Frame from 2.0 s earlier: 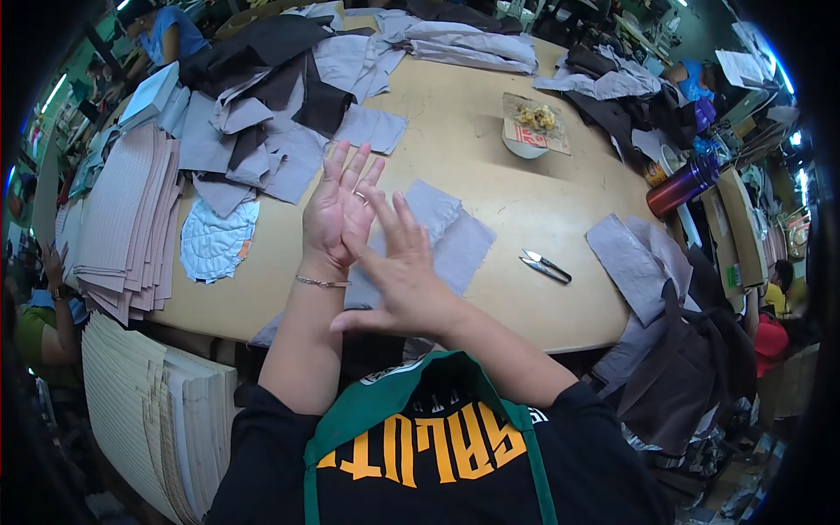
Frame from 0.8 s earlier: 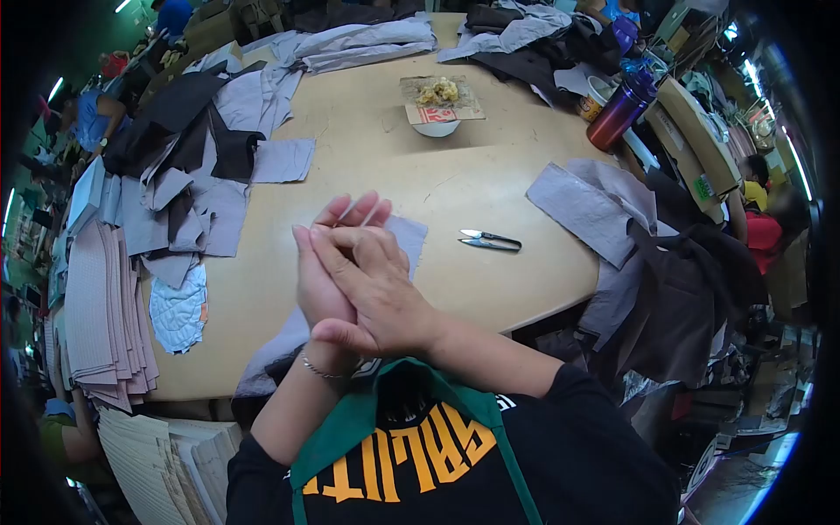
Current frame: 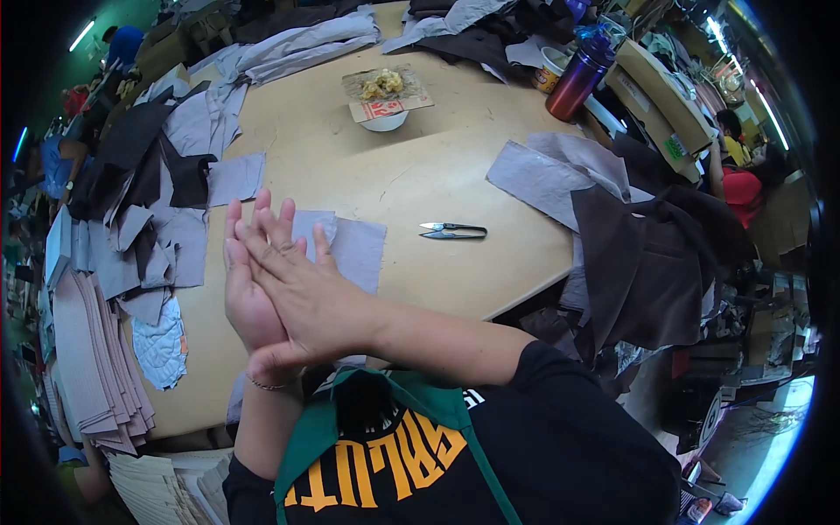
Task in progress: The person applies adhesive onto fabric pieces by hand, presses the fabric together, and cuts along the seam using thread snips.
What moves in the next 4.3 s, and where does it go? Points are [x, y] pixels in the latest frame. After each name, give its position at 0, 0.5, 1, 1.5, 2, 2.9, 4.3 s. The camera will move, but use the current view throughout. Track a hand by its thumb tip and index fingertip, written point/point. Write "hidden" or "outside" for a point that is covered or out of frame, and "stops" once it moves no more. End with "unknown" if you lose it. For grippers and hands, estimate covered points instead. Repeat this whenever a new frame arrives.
lavender and dark brown sewn fabric piece: [344, 260] [344, 260] [344, 260] [344, 260] [344, 260] [278, 338] [305, 339]
left hand: [228, 240]/[248, 199] [216, 247]/[257, 195] [232, 264]/[281, 201] [304, 254]/[355, 237] [241, 238]/[269, 218] [356, 306]/[335, 268] [374, 310]/[353, 273]
right hand: [256, 378]/[246, 241] [259, 342]/[241, 233] [250, 291]/[261, 204] [308, 301]/[311, 316] [343, 388]/[310, 357] [411, 310]/[433, 312] [456, 231]/[462, 209]

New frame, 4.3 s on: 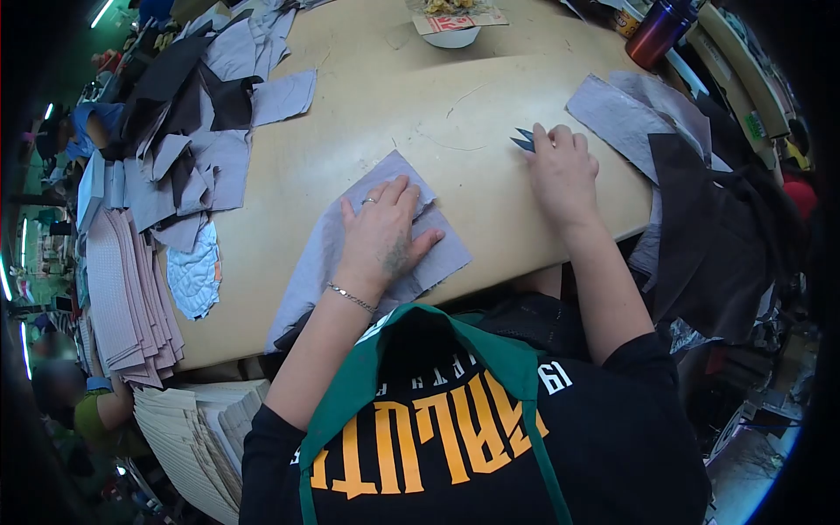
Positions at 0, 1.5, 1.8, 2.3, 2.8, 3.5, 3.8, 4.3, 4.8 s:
black thread snips: [533, 143] [548, 160] [548, 160] [548, 160] [514, 164] [455, 191] [443, 197] [499, 135] [515, 141]
left hand: [432, 237]/[412, 193] [435, 248]/[426, 208] stops
right hand: [532, 159]/[540, 135] [437, 198]/[439, 194] [438, 196]/[445, 193] [442, 193]/[444, 188] [517, 183]/[515, 158] [476, 199]/[451, 185] [467, 202]/[441, 188] [505, 145]/[498, 120] [452, 200]/[449, 189]

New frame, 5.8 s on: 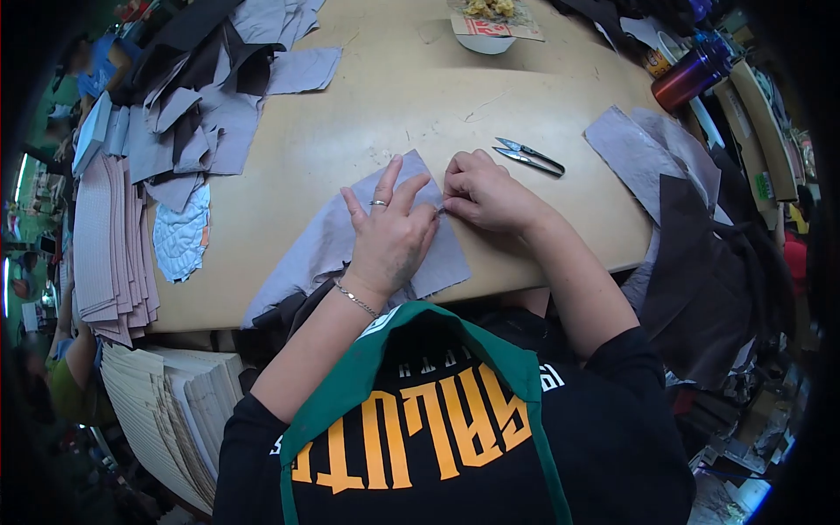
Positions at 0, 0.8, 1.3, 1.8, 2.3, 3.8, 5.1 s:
lavender and dark brown sewn fabric piece: [346, 256] [346, 256] [346, 256] [346, 256] [346, 256] [338, 282] [303, 250]
left hand: [431, 225]/[425, 223] [431, 224]/[427, 224] [432, 237]/[435, 226] [432, 238]/[434, 221] [434, 235]/[438, 219] [250, 349]/[218, 315] [249, 279]/[219, 225]
right hand: [450, 207]/[454, 201] [450, 208]/[454, 201] [453, 206]/[451, 198] [447, 207]/[449, 202] [446, 208]/[450, 201] [447, 240]/[449, 213] [435, 257]/[452, 206]

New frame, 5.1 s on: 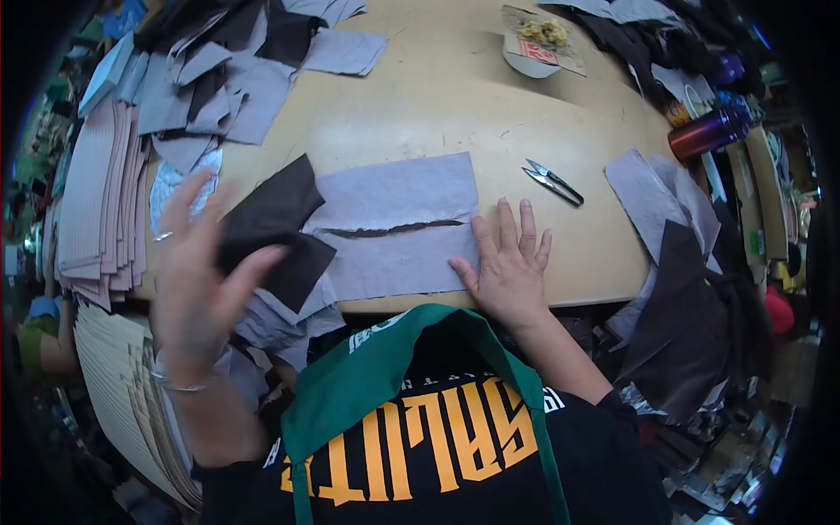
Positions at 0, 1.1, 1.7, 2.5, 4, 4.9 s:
black thread snips: [554, 182] [489, 207] [494, 201] [454, 212] [429, 211] [495, 206]
left hand: [272, 260]/[247, 194] [479, 314]/[495, 266] [480, 315]/[496, 266] [480, 312]/[498, 266] [480, 315]/[490, 275] [439, 313]/[449, 270]
right hand: [453, 264]/[477, 218] [514, 215]/[487, 189] [515, 212]/[493, 186] [481, 225]/[457, 198] [454, 219]/[427, 194] [519, 211]/[493, 187]

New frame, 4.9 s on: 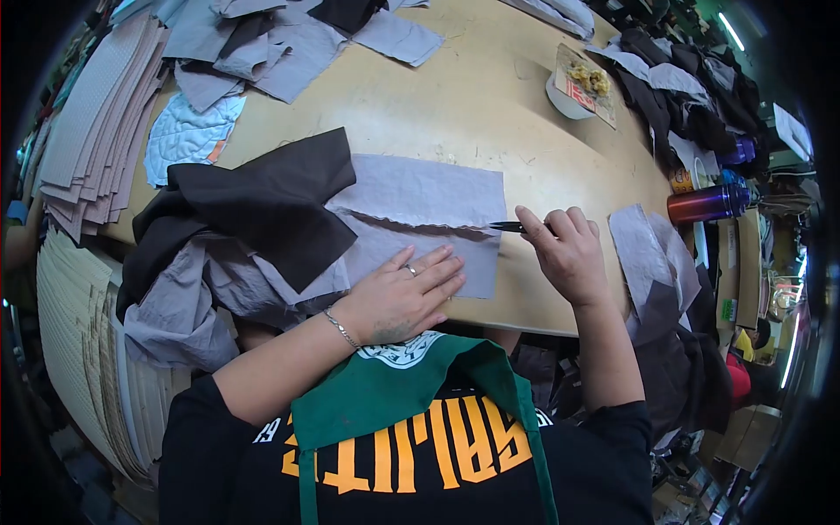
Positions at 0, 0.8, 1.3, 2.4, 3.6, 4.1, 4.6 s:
black thread snips: [517, 227] [440, 219] [443, 215] [447, 218] [417, 210] [455, 215] [433, 222]
right hand: [536, 237]/[520, 209] [462, 232]/[441, 202] [460, 230]/[445, 198] [471, 228]/[448, 200] [435, 223]/[417, 192] [476, 227]/[455, 198] [462, 233]/[437, 203]

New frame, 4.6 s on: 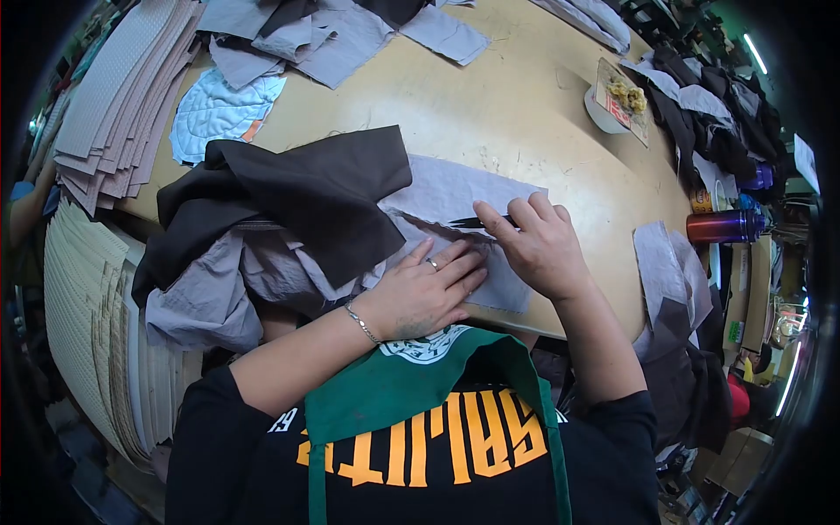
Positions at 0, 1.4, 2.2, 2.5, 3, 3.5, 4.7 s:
black thread snips: [478, 223] [477, 219] [452, 220] [453, 218] [521, 205] [538, 200] [468, 225]
left hand: [464, 317]/[481, 272] [470, 323]/[491, 279] [474, 329]/[487, 288] [474, 331]/[485, 290] [483, 320]/[495, 288] [397, 266]/[372, 182] unknown
right hand: [505, 236]/[484, 205] [495, 237]/[483, 200] [470, 237]/[457, 204] [467, 233]/[457, 204] [511, 220]/[527, 201] [530, 213]/[546, 208] [495, 241]/[474, 211]

